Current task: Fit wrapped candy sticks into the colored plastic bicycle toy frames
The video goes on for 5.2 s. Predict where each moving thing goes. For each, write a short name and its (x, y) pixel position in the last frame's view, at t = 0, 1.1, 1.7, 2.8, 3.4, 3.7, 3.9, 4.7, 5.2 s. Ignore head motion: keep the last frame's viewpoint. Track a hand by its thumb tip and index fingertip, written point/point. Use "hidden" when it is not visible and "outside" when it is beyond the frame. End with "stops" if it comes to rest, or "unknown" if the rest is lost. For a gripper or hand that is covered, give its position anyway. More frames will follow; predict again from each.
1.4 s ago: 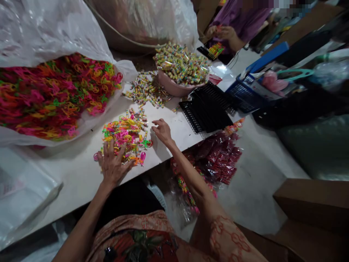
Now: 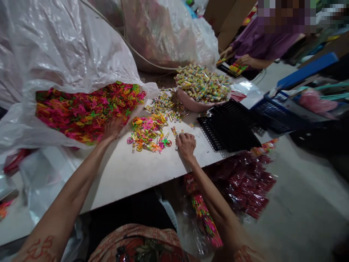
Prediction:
pink toy bicycle with yellow wheels: hidden (131, 160) (140, 166) (140, 166) (142, 163) hidden hidden hidden hidden
wrapped candy stick: hidden (176, 141) (147, 163) (146, 165) (147, 162) hidden hidden hidden hidden
toy bicycle with pink and yellow wheels: hidden hidden hidden hidden hidden hidden hidden (130, 161) (136, 166)
wrapped candy stick: hidden (170, 132) (170, 132) (170, 132) (170, 132) (170, 132) (170, 132) (145, 155) (143, 164)
right hand: (178, 138)/(179, 135) (172, 143)/(171, 136) (145, 161)/(151, 158) (147, 165)/(150, 162) (145, 161)/(147, 159) (163, 148)/(161, 143) (175, 141)/(173, 138) (141, 157)/(145, 153) (142, 163)/(142, 162)

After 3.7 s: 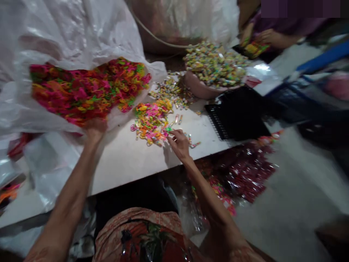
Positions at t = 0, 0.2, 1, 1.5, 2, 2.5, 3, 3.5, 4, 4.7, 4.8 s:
toy bicycle with pink and yellow wheels: hidden hidden (137, 148) (142, 153) (143, 154) (140, 152) (142, 155) hidden hidden hidden hidden
wrapped candy stick: (177, 119) (177, 119) (151, 142) (149, 151) (150, 152) (146, 148) (147, 152) hidden hidden hidden hidden
right hand: (169, 136)/(167, 131) (182, 129)/(179, 126) (148, 145)/(151, 141) (149, 150)/(148, 149) (149, 149)/(149, 150) (147, 147)/(147, 148) (145, 153)/(146, 154) (170, 139)/(168, 133) (186, 138)/(186, 134) (185, 139)/(186, 132) (183, 138)/(184, 135)

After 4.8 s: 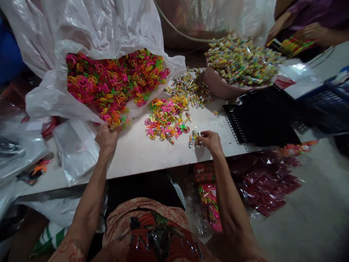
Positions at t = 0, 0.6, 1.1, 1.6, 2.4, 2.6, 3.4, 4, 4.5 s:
yellow toy bicycle with red and green wheels: (111, 127) (155, 144) (159, 148) (158, 150) stops
wrapped candy stick: (190, 140) (161, 143) (162, 147) (159, 150) (162, 148) stops
green toy bicycle with pink and yellow wheels: hidden hidden hidden hidden (125, 116) (125, 115) (149, 152) (150, 153) (151, 155)
wrapped candy stick: (198, 142) (198, 142) (198, 142) (198, 142) (187, 139) (180, 143) (160, 143) (158, 150) (157, 152)
left hand: (118, 126)/(112, 126) (153, 146)/(149, 145) (157, 150)/(153, 146) (156, 151)/(151, 149) (128, 120)/(131, 116) (128, 120)/(130, 116) (150, 156)/(152, 151) (153, 156)/(151, 147) (154, 157)/(155, 149)
right hand: (197, 137)/(198, 134) (161, 140)/(164, 138) (163, 144)/(162, 144) (158, 146)/(159, 149) (183, 141)/(184, 142) (177, 140)/(180, 141) (158, 143)/(157, 143) (158, 148)/(159, 147) (160, 153)/(160, 150)

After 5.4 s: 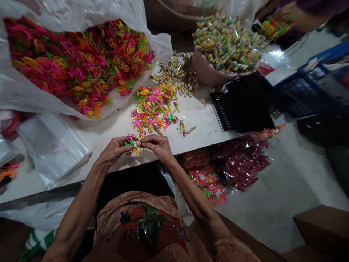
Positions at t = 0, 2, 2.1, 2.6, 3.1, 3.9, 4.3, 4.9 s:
green toy bicycle with pink and yellow wheels: (134, 144) (117, 126) stops
wrapped candy stick: (139, 144) (117, 135) stops
orange toy bicycle with yellow wheels: hidden (102, 115) (107, 122) (138, 140) (141, 145) (158, 127) hidden hidden
wrapped candy stick: (184, 130) (188, 126) (187, 126) (149, 139) (147, 144) (167, 128) hidden hidden
wrapped candy stick: (190, 130) (190, 130) (190, 130) (190, 130) (190, 130) (190, 130) (193, 122) (164, 131)
left hand: (138, 146)/(139, 141) (110, 118)/(105, 117) (107, 122)/(103, 121) (140, 139)/(136, 134) (143, 146)/(141, 137) (141, 131)/(136, 120) (98, 101)/(103, 98) (113, 111)/(111, 112)
right hand: (140, 144)/(141, 143) (187, 126)/(185, 125) (187, 126)/(184, 126) (153, 136)/(154, 135) (149, 143)/(149, 141) (164, 129)/(162, 126) (191, 125)/(190, 123) (158, 129)/(162, 126)

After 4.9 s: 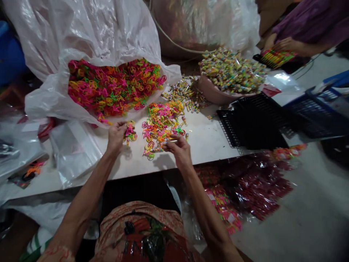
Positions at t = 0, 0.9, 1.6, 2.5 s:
pink toy bicycle with yellow wheels: (128, 129) (146, 152) (147, 156) (150, 153)
wrapped candy stick: (172, 142) (151, 151) (152, 155) (154, 152)
pink toy bicycle with orange wheels: (130, 131) (120, 140) stops
left hand: (128, 122)/(126, 123) (147, 149)/(143, 143) (149, 154)/(148, 146) (151, 150)/(148, 143)
right hand: (166, 140)/(170, 138) (151, 152)/(154, 150) (153, 157)/(155, 154) (153, 150)/(154, 149)

